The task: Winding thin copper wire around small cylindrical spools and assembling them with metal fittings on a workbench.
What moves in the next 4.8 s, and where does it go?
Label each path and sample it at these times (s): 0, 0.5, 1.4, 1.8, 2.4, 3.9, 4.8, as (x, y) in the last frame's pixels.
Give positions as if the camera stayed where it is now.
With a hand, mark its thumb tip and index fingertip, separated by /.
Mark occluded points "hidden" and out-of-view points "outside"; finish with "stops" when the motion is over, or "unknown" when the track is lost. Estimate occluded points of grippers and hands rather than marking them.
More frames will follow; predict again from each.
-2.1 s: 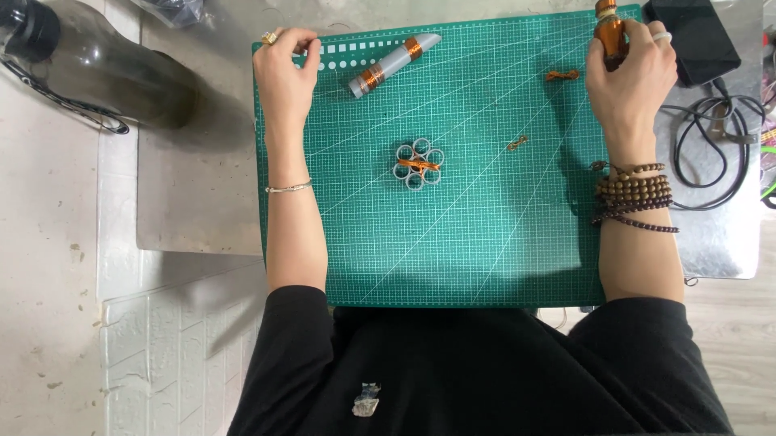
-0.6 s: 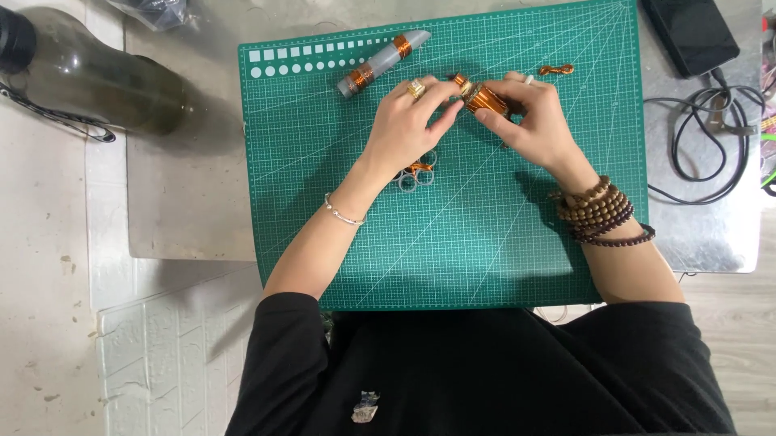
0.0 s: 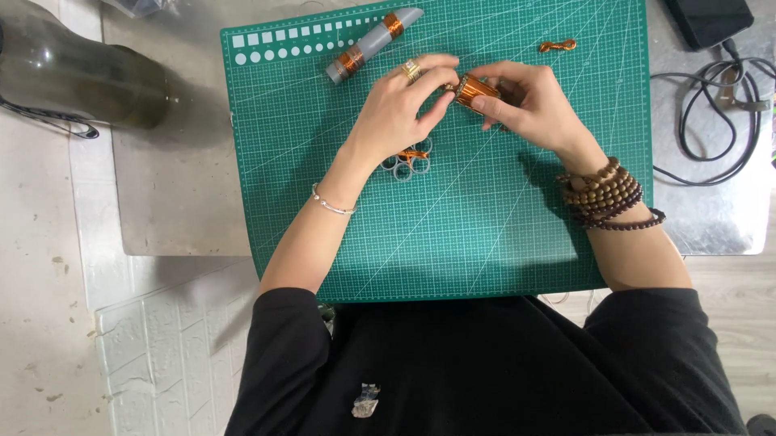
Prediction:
copper-wound spool with pointed metal tip: (479, 93) (478, 74) (484, 74) stops
right hand: (471, 102)/(464, 79) (488, 93)/(487, 57) (498, 80)/(490, 58) (499, 78)/(492, 60) (498, 82)/(491, 59) (497, 82)/(490, 63) (496, 82)/(488, 65)

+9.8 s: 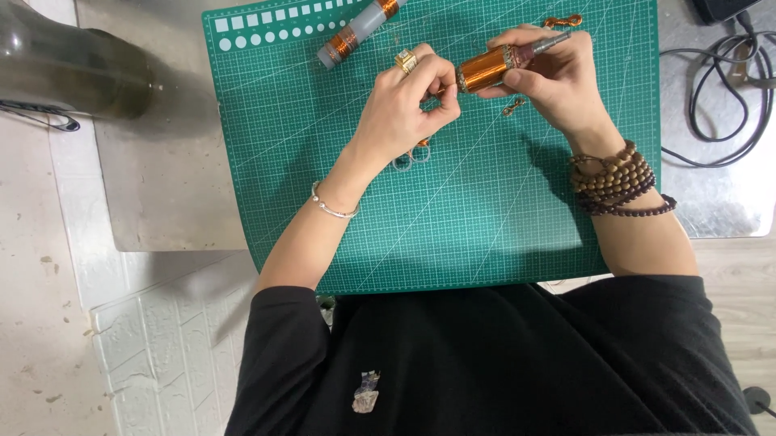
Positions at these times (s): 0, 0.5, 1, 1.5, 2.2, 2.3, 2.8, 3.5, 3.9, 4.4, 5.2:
copper-wound spool with pointed metal tip: (484, 69) (485, 70) (485, 70) (484, 70) (471, 60) (470, 59) (472, 64) (473, 68) stops
left hand: (451, 86)/(447, 89) (454, 83)/(449, 86) (451, 82)/(448, 86) (452, 81)/(448, 85) (473, 76)/(466, 73) (470, 77)/(464, 74) (456, 71)/(449, 52) (464, 87)/(463, 48) stops
right hand: (499, 74)/(491, 50) (501, 74)/(492, 50) (502, 75)/(492, 50) (501, 74)/(492, 50) (473, 79)/(479, 42) (473, 77)/(480, 40) (484, 80)/(483, 45) (508, 67)/(511, 49) (504, 63)/(515, 71) stops

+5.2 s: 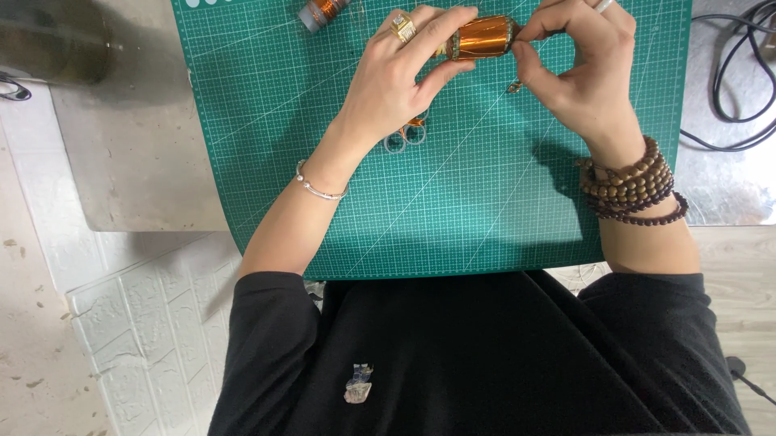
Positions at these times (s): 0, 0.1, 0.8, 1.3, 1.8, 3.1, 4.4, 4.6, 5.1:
copper-wound spool with pointed metal tip: (484, 38) (484, 38) (483, 39) (476, 35) (471, 44) (474, 45) (470, 50) stops
left hand: (474, 59)/(471, 11) (474, 60)/(471, 11) (471, 55)/(472, 15) (468, 55)/(469, 12) (462, 63)/(464, 24) (464, 64)/(462, 25) (449, 69)/(460, 34) (454, 72)/(457, 42) (460, 75)/(456, 44)
right hand: (516, 33)/(526, 42) (517, 34)/(526, 43) (483, 42)/(503, 33) (467, 43)/(481, 41) (473, 58)/(480, 56) (482, 53)/(487, 53) (473, 62)/(476, 60) (473, 60)/(478, 61) (485, 52)/(486, 53)

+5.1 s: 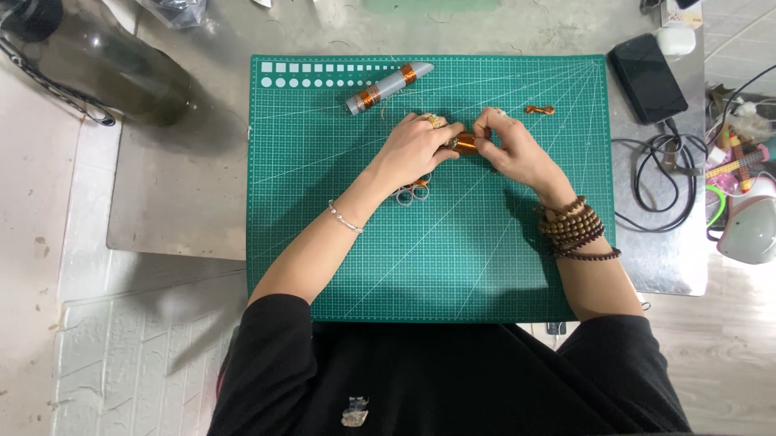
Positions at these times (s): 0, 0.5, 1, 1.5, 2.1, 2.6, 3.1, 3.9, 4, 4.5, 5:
copper-wound spool with pointed metal tip: (468, 143) (463, 141) (466, 149) (463, 147) (465, 147) (466, 151) (467, 150) (460, 144) (459, 143) (454, 134) (452, 134)
left hand: (460, 156)/(457, 136) (457, 157)/(453, 142) (456, 161)/(456, 140) (455, 159)/(449, 145) (456, 165)/(458, 138) (456, 165)/(458, 139) (462, 165)/(459, 140) (457, 158)/(450, 135) (456, 157)/(451, 134) (443, 148)/(444, 125) (443, 147)/(442, 122)
right hand: (477, 143)/(479, 144) (458, 144)/(464, 147) (460, 147)/(479, 159) (467, 146)/(478, 162) (483, 127)/(486, 154) (515, 118)/(516, 145) (498, 130)/(504, 137) (490, 149)/(494, 147) (495, 146)/(499, 146) (531, 129)/(529, 132) (571, 89)/(573, 109)

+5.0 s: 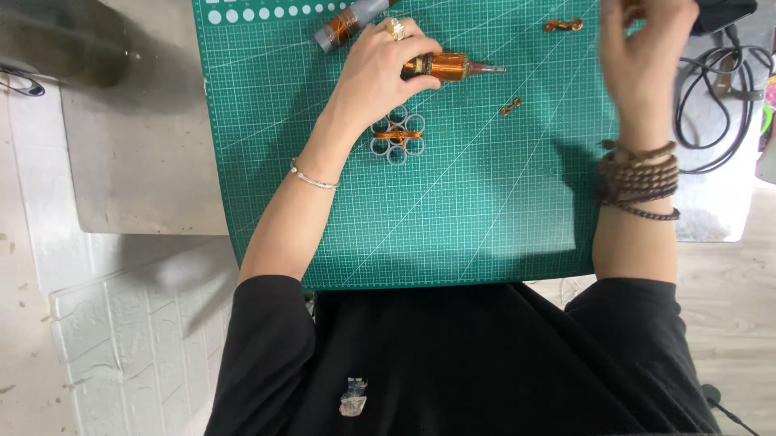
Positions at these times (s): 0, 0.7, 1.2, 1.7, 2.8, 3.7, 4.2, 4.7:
right hand: outside/(610, 19) (479, 71)/(483, 69) (479, 66)/(485, 69) (480, 65)/(485, 71) (443, 80)/(447, 73) (453, 83)/(457, 79) (454, 78)/(466, 78) (453, 69)/(458, 72)

